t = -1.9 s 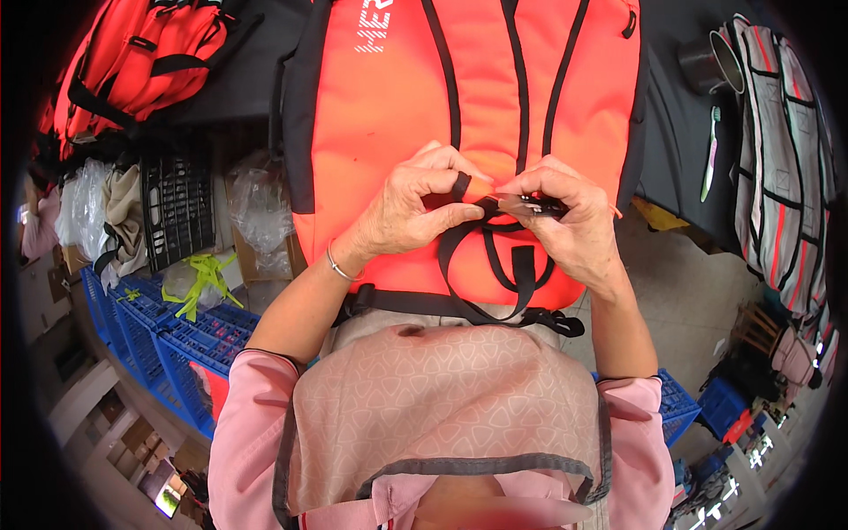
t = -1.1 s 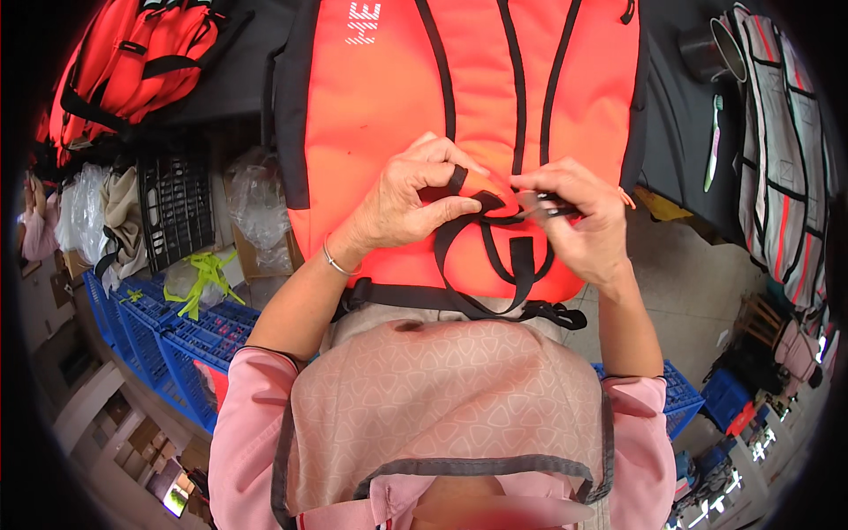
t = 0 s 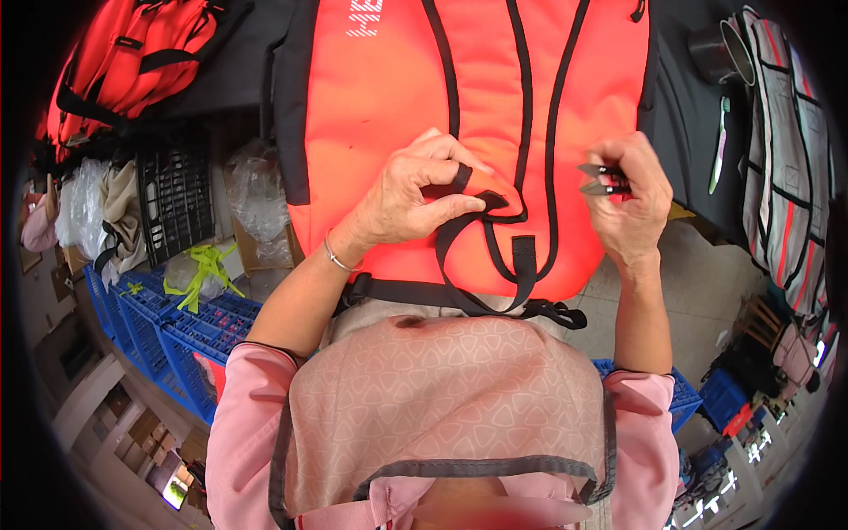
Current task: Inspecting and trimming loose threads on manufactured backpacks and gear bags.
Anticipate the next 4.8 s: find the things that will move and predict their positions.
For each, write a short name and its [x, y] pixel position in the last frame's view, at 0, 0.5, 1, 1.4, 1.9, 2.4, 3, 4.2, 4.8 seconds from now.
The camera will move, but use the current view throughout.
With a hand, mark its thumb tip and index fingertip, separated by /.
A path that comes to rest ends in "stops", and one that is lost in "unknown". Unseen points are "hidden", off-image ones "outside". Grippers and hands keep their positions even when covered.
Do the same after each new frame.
thread snips with orange cord: [608, 180] [510, 228] [501, 231] [587, 179] [522, 184] [520, 179] [533, 179] [512, 182] [541, 188]
right hand: [584, 169]/[594, 157] [525, 211]/[514, 192] [512, 217]/[514, 190] [561, 192]/[576, 154] [523, 196]/[530, 171] [521, 190]/[525, 166] [532, 188]/[536, 179] [519, 189]/[529, 172] [537, 200]/[533, 189]

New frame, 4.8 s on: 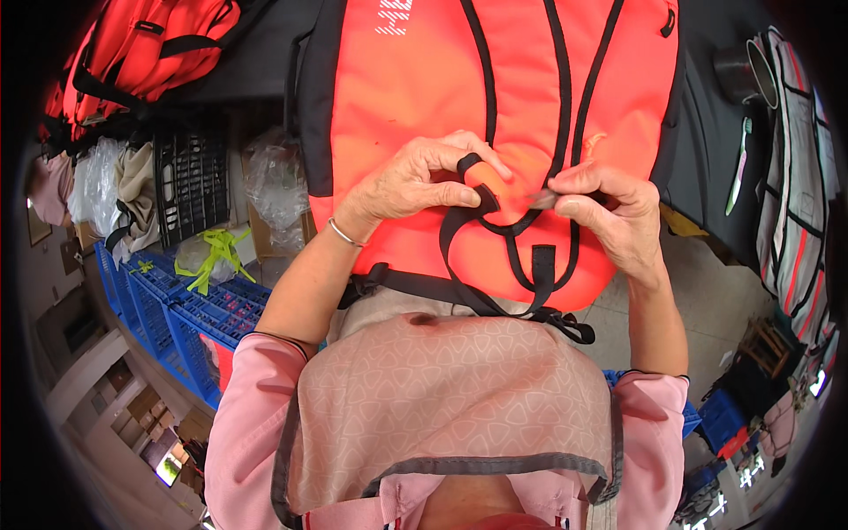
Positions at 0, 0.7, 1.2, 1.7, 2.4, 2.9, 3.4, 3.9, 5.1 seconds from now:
thread snips with orange cord: [559, 199] [529, 192] [547, 205] [595, 254] [589, 190] [602, 197] [527, 254] [540, 253] [599, 177]
left hand: [481, 207]/[491, 199] [481, 207]/[493, 195] [486, 210]/[494, 201] [497, 199]/[508, 183] [522, 189]/[522, 176] [519, 163]/[485, 187] [524, 159]/[499, 190] [525, 156]/[500, 186] [544, 187]/[492, 196]
right hand: [554, 210]/[551, 199] [529, 202]/[544, 189] [515, 214]/[527, 164] [571, 258]/[574, 232] [569, 187]/[591, 190] [574, 201]/[599, 189] [544, 229]/[546, 207] [531, 236]/[543, 227] [560, 175]/[551, 169]

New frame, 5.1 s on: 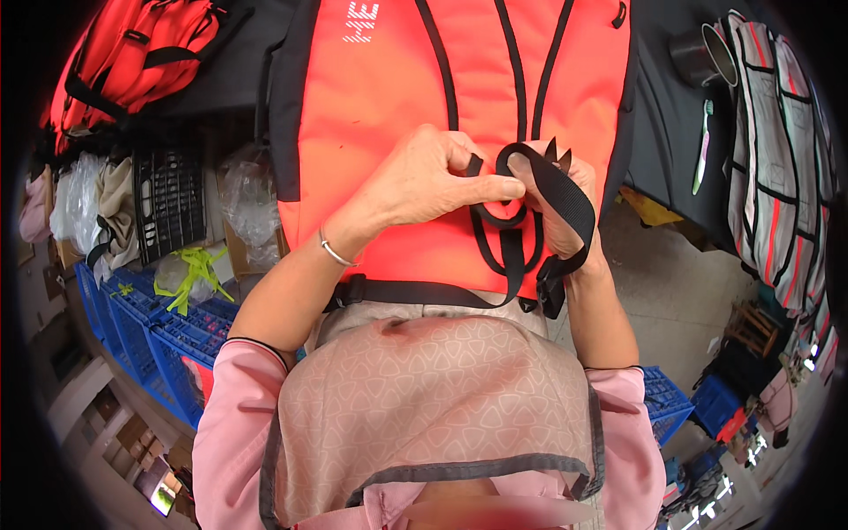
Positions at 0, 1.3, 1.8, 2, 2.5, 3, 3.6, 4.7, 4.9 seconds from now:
thread snips with orange cord: [556, 162] [500, 244] [511, 253] [500, 249] [498, 261] [510, 246] [502, 245] [599, 271] [708, 223]
left hand: [504, 176]/[455, 190] [508, 174]/[488, 184] [506, 166]/[489, 180] [510, 169]/[491, 185] [510, 162]/[482, 186] [507, 166]/[493, 182] [510, 159]/[483, 182] [500, 168]/[472, 191] [468, 247]/[446, 246]
right hand: [518, 163]/[510, 159] [508, 231]/[508, 218] [515, 230]/[506, 211] [516, 226]/[500, 200] [494, 215]/[492, 202] [519, 215]/[499, 200] [504, 201]/[502, 187] [555, 263]/[561, 267] [693, 189]/[673, 199]

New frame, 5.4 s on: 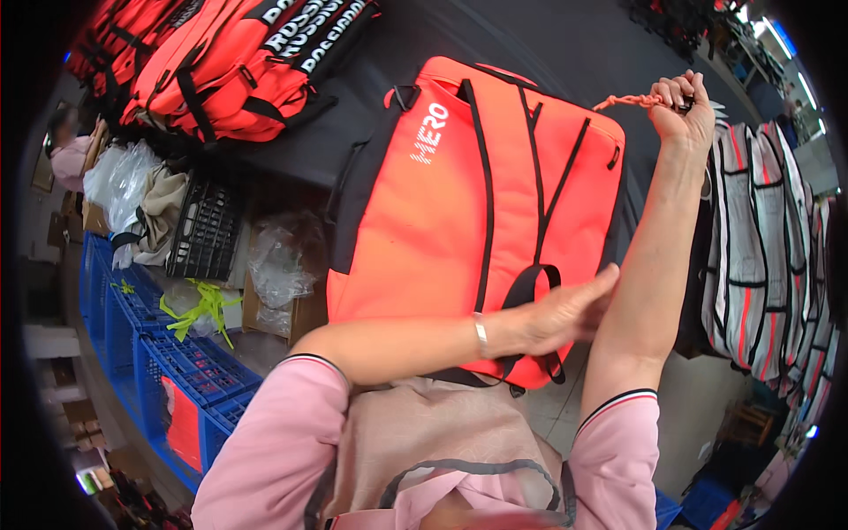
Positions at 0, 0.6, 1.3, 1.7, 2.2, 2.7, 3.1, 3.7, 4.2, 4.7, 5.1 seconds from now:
neon orange HERO backpack: [480, 219] [480, 219] [478, 225] [479, 227] [474, 226] [478, 225] [472, 207] [444, 198] [448, 196] [449, 199] [437, 179]
thread snips with orange cord: [688, 103] [638, 103] [581, 176] [584, 206] [589, 206] [591, 208] [578, 211] [650, 196] stops
green and white toothbrush: [672, 254] [672, 254] [672, 254] [672, 254] [672, 254] [672, 254] [672, 254] [672, 258] [696, 234] [690, 183] [693, 188]
left hand: [613, 268]/[638, 295] [599, 336]/[575, 392] [434, 273]/[451, 250] [345, 221]/[317, 201] [369, 254]/[377, 233] [377, 253]/[361, 239] [348, 234]/[341, 220] [317, 214]/[312, 196] [304, 217]/[292, 199] [319, 258]/[298, 222] [286, 171]/[293, 138]
right hand: [697, 68]/[687, 72] [619, 89]/[618, 101] [557, 168]/[568, 176] [561, 194]/[580, 208] [568, 194]/[583, 202] [569, 197]/[581, 202] [558, 198]/[568, 191] [655, 218]/[668, 214] [694, 254]/[695, 251] [702, 179]/[701, 181] [705, 180]/[703, 179]

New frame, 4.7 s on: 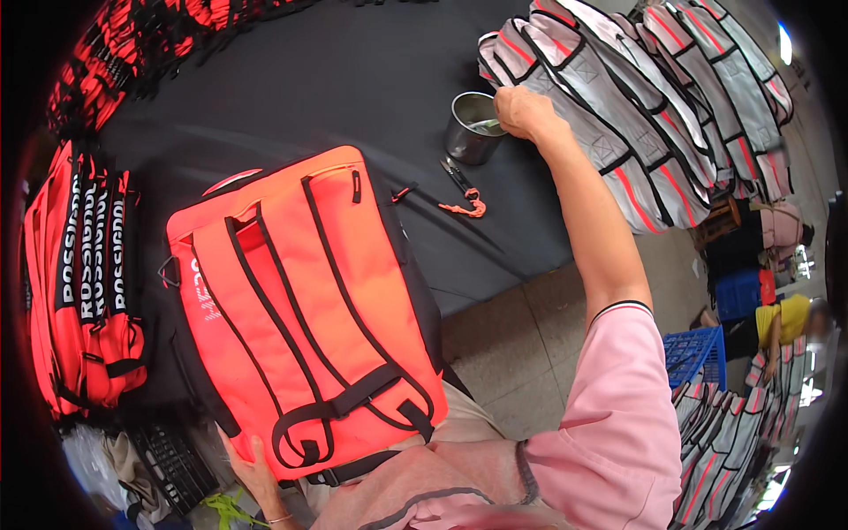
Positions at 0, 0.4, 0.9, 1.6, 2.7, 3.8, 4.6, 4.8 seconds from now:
neon orange HERO backpack: [302, 307] [277, 305] [270, 318] [260, 339] [262, 342] hidden [254, 344] [252, 349]
green and white toothbrush: [493, 123] [498, 125] [510, 121] [310, 218] [366, 235] [246, 228] [253, 225] [270, 226]
left hand: [250, 437]/[215, 422] [174, 396]/[158, 365] [307, 166]/[281, 116] [339, 291]/[322, 250] [335, 304]/[324, 261] unknown
right hand: [504, 109]/[505, 110] [506, 107]/[505, 106] [529, 118]/[530, 115] [344, 211]/[345, 206] [409, 241]/[405, 234] [281, 225]/[273, 219] [287, 226]/[277, 220] [302, 231]/[290, 226]

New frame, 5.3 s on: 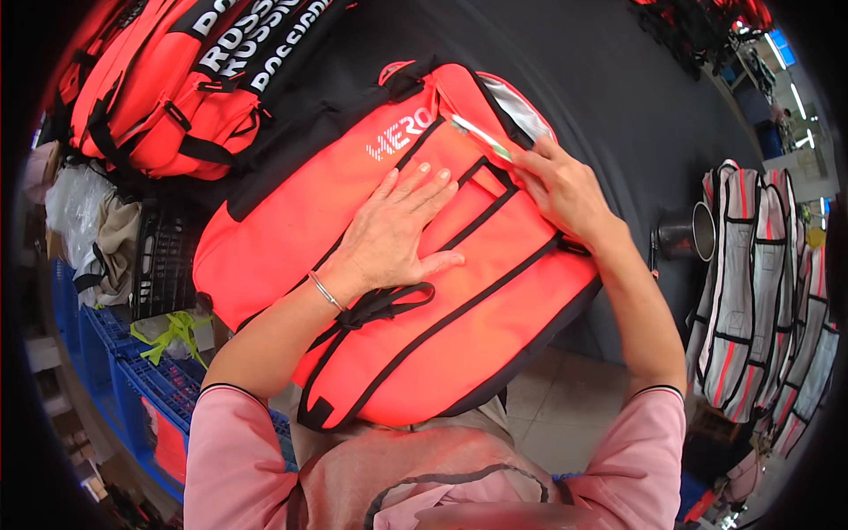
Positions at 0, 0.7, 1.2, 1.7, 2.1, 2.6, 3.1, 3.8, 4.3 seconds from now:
neon orange HERO backpack: [401, 242] [418, 253] [431, 259] [437, 248] [429, 219] [539, 185] [581, 193] [410, 270] [409, 266]
green and white toothbrush: [492, 143] [584, 242] [616, 297] [675, 310] [665, 306] stops
left hand: [459, 257]/[452, 183] [441, 255]/[439, 181] [430, 246]/[437, 179] [331, 114]/[325, 75] [300, 137]/[271, 104] [224, 83]/[222, 73] [167, 17]/outside [265, 238]/[235, 194] [333, 344]/[326, 300]
right hand: [525, 175]/[521, 162] [624, 269]/[625, 266] [636, 334]/[642, 318] [672, 338]/[683, 326] [521, 268]/[530, 268] [697, 301]/[701, 269] unknown

